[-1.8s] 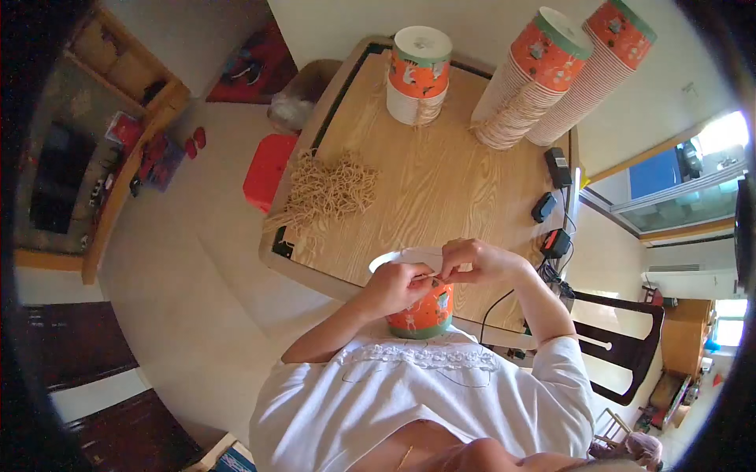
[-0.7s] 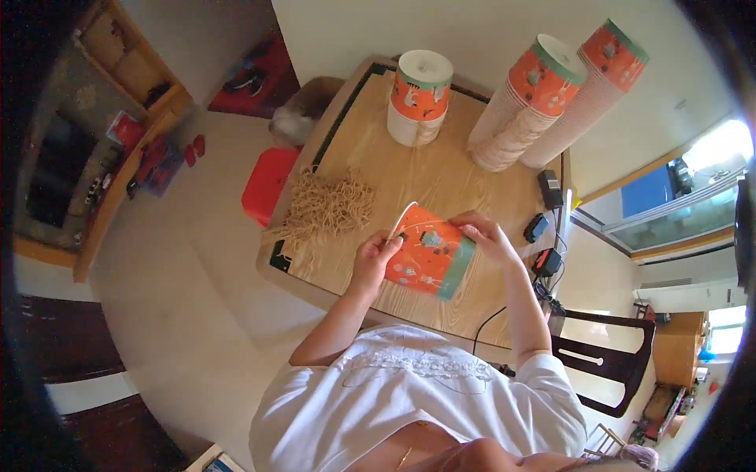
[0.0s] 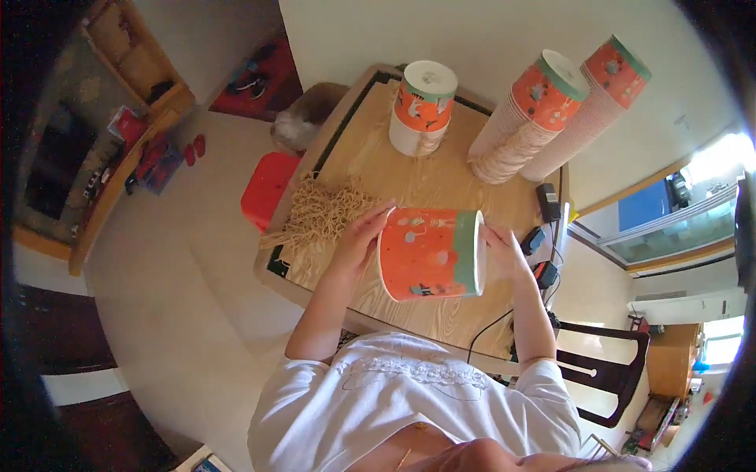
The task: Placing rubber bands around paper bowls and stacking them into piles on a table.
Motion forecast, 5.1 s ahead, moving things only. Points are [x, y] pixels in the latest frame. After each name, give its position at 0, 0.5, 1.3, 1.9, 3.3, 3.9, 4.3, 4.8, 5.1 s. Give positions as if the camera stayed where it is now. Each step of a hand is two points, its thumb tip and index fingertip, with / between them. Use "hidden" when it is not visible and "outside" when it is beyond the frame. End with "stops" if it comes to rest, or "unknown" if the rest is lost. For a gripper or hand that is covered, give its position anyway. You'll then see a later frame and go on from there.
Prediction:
orange paper bowl with green band and twine handle: [431, 254] [437, 270] [440, 233] [456, 206] [418, 175] [427, 192] [443, 179] [451, 183] [455, 183]
left hand: [385, 218]/[394, 204] [398, 214]/[416, 230] [400, 213]/[415, 209] [404, 206]/[420, 199] [378, 181]/[389, 170] [373, 188]/[393, 178] [378, 170]/[413, 166] [416, 227]/[419, 229] [417, 226]/[420, 227]
right hand: [480, 230]/[473, 230] [474, 245]/[459, 232] [488, 229]/[481, 227] [517, 193]/[512, 191] [462, 200]/[463, 194] [477, 198]/[497, 161] [477, 205]/[483, 173] [480, 209]/[493, 180] [479, 219]/[497, 184]

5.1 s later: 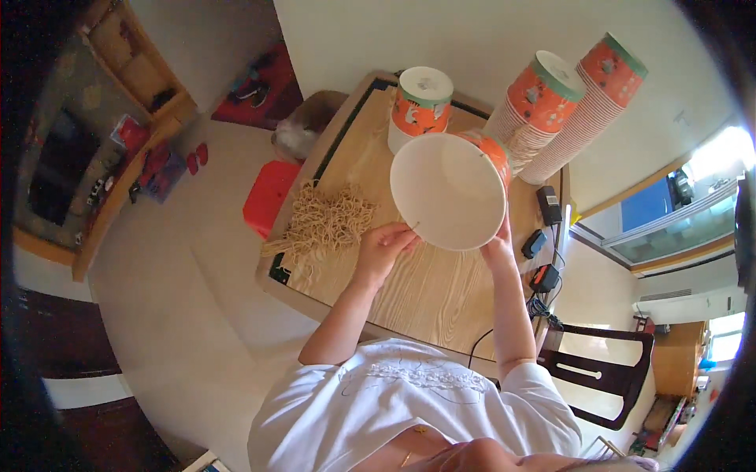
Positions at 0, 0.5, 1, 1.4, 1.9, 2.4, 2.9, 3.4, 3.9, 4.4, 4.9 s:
orange paper bowl with green band and twine handle: [451, 190] [432, 174] [472, 199] [494, 229] [495, 228] [463, 195] [416, 176] [398, 179] [420, 206] [420, 196] [433, 191]
left hand: [413, 234]/[416, 234] [403, 230]/[404, 217] [412, 236]/[413, 226] [459, 197]/[461, 187] [505, 214]/[499, 212] [425, 218]/[428, 216] [414, 206]/[413, 201] [400, 197]/[390, 190] [408, 214]/[400, 201] [435, 236]/[426, 214] [421, 221]/[421, 209]
right hand: [477, 226]/[495, 189] [475, 211]/[475, 203] [429, 232]/[434, 225] [465, 263]/[465, 263] [501, 264]/[500, 257] [488, 227]/[495, 225] [427, 236]/[437, 219] [419, 234]/[423, 221] [454, 216]/[456, 205] [461, 214]/[464, 181] [442, 234]/[445, 218]

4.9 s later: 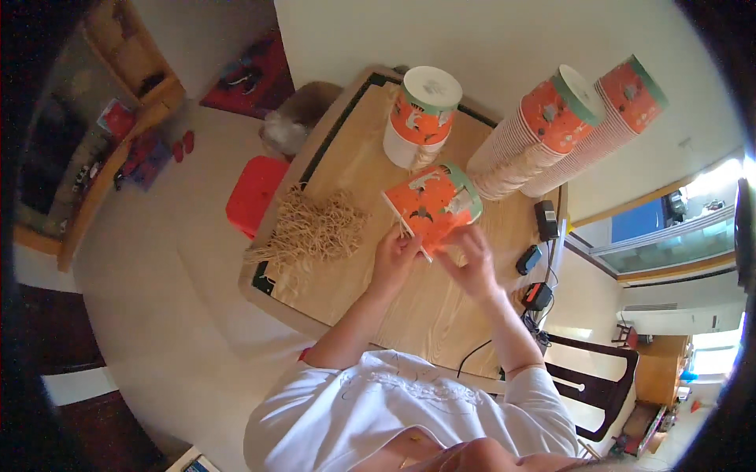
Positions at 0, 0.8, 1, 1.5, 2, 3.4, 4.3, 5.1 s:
orange paper bowl with green band and twine handle: [433, 208] [425, 225] [419, 229] [405, 261] [401, 313] [387, 332] [402, 291] [380, 236]
left hand: [419, 240]/[419, 226] [429, 263]/[421, 237] [430, 263]/[423, 238] [407, 287]/[398, 265] [389, 303]/[388, 288] [381, 288]/[379, 294] [391, 301]/[392, 300] [330, 235]/[339, 229]
right hand: [441, 255]/[446, 238] [451, 244]/[453, 241] [446, 247]/[447, 241] [429, 271]/[429, 269] [403, 289]/[402, 286] [397, 302]/[398, 298] [406, 303]/[408, 299] [415, 282]/[419, 276]

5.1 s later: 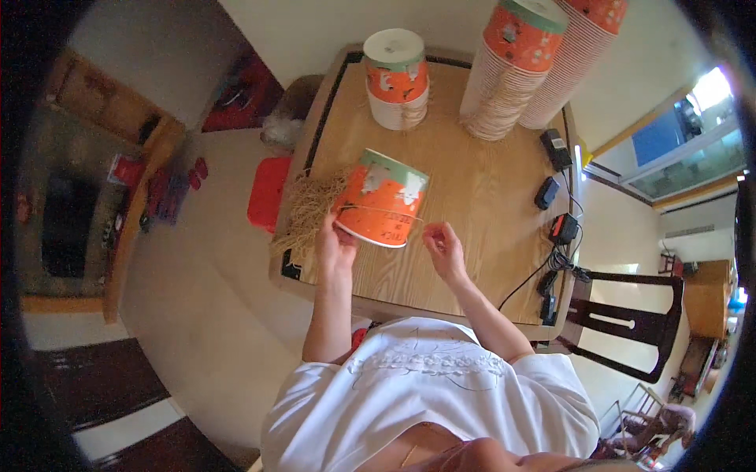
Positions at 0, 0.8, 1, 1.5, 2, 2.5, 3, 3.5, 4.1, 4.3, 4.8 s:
orange paper bowl with green band and twine handle: [382, 199] [415, 167] [433, 125] [431, 50] [411, 34] [398, 56] [397, 61] stops
left hand: [334, 210]/[342, 202] [371, 202]/[378, 193] [391, 171]/[397, 169] [426, 96]/[433, 93] [402, 118]/[397, 107] [399, 126]/[398, 111] [397, 127]/[397, 110] [396, 129]/[398, 108] [393, 131]/[396, 110] [389, 126]/[392, 105] [390, 133]/[392, 113]
right hand: [427, 236]/[429, 230] [464, 167]/[475, 136] [483, 133]/[478, 102] [472, 30]/[463, 15] [448, 7]/outside [433, 27]/[413, 17] [432, 35]/[412, 25] [425, 38]/[404, 30] [425, 45]/[405, 35] [422, 45]/[405, 35] [462, 25]/[454, 4]

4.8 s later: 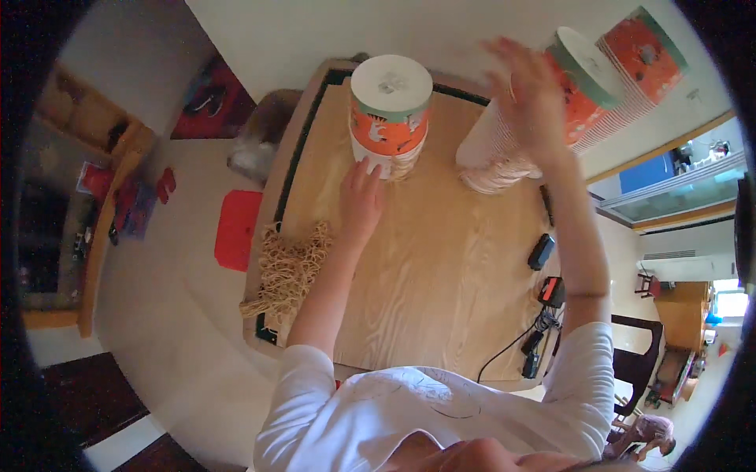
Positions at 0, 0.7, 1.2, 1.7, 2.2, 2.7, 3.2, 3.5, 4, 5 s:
orange paper bowl with green band and twine handle: [581, 83] [603, 62] [474, 272] [385, 270] [362, 271] [397, 300] [401, 313] [402, 295] [406, 305] [388, 275]
left hand: [375, 190]/[378, 168] [397, 263]/[400, 252] [442, 335]/[452, 314] [392, 312]/[397, 304] [354, 307]/[365, 298] [391, 328]/[393, 316] [401, 340]/[400, 314] [408, 346]/[405, 321] [406, 341]/[408, 333] [368, 311]/[370, 290]
right hand: [494, 78]/[490, 46] [652, 83]/[650, 73] [562, 278]/[569, 265] [411, 330]/[414, 318] [416, 323]/[410, 319] [426, 323]/[423, 316] [420, 347]/[419, 338] [421, 341]/[420, 332] [424, 337]/[423, 331] [445, 281]/[449, 258]

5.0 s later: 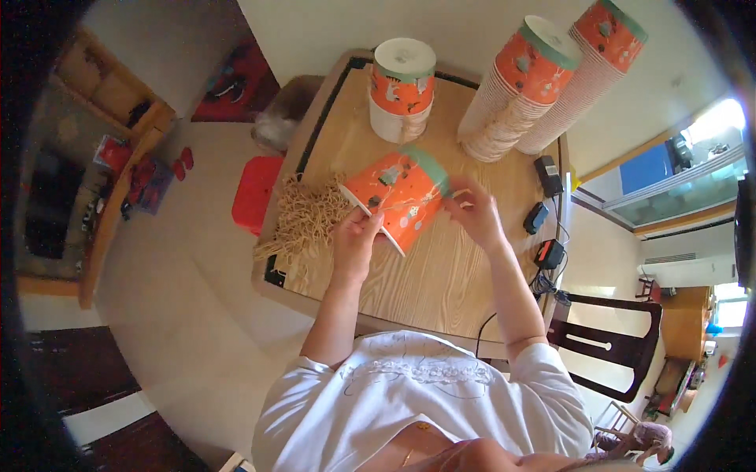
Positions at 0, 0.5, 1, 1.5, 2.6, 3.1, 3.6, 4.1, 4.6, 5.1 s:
orange paper bowl with green band and twine handle: [396, 197] [447, 58] [416, 41] [406, 68] [406, 78] stops
left hand: [378, 214]/[380, 201] [439, 133]/[436, 125] [373, 103]/[370, 85] [391, 114]/[396, 101] [392, 144]/[397, 126] [395, 139]/[401, 124] stops
right hand: [444, 204]/[447, 184] [497, 74]/[484, 49] [457, 40]/[444, 28] [446, 70]/[431, 57] [445, 79]/[431, 65] [431, 128]/[426, 121] [425, 126]/[424, 128] [424, 124]/[423, 125] [423, 119]/[424, 121] [426, 117]/[426, 120]

